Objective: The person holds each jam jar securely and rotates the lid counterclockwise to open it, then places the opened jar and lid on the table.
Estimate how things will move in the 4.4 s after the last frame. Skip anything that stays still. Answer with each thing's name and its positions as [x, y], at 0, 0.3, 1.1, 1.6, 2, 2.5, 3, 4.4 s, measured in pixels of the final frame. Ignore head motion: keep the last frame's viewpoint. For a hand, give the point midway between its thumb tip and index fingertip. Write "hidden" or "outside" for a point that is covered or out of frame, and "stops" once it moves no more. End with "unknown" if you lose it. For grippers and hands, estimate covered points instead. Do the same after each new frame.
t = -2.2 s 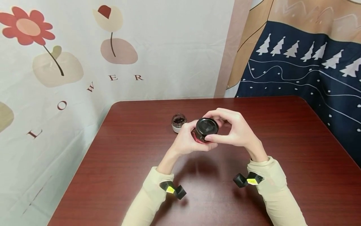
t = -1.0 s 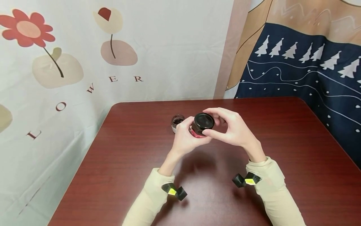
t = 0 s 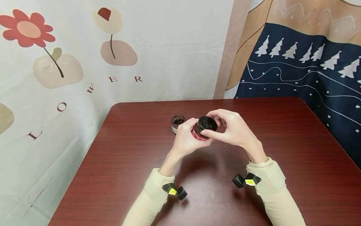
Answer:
glass jam jar with red label: [200, 132] [201, 133] [202, 136] [204, 137] [205, 136] [201, 132] [199, 133] [193, 136]
black jar lid with white inside: [207, 125] [207, 125] [209, 128] [210, 127] [211, 125] [212, 124] [215, 126] [216, 131]
left hand: [203, 133] [205, 135] [207, 140] [209, 139] [210, 138] [206, 134] [203, 134] [195, 137]
right hand: [200, 127] [200, 127] [202, 130] [203, 127] [205, 125] [206, 125] [209, 127] [211, 135]

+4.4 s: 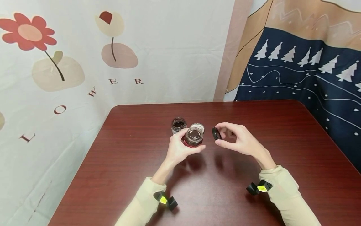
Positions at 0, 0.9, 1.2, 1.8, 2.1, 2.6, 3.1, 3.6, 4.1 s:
glass jam jar with red label: [193, 138] [190, 139] [188, 139] [187, 140] [187, 140] [186, 140] stops
black jar lid with white inside: [216, 134] [213, 140] [212, 142] [210, 145] [209, 145] [209, 147] stops
left hand: [195, 139] [191, 142] [190, 142] [188, 142] [188, 143] [187, 144] [187, 144] stops
right hand: [211, 137] [208, 142] [207, 143] [205, 145] [204, 146] [204, 148] [206, 149] stops

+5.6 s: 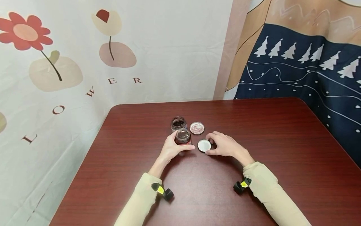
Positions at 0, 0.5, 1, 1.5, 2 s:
left hand: [185, 140] [185, 139] [185, 139] [182, 141] [178, 141]

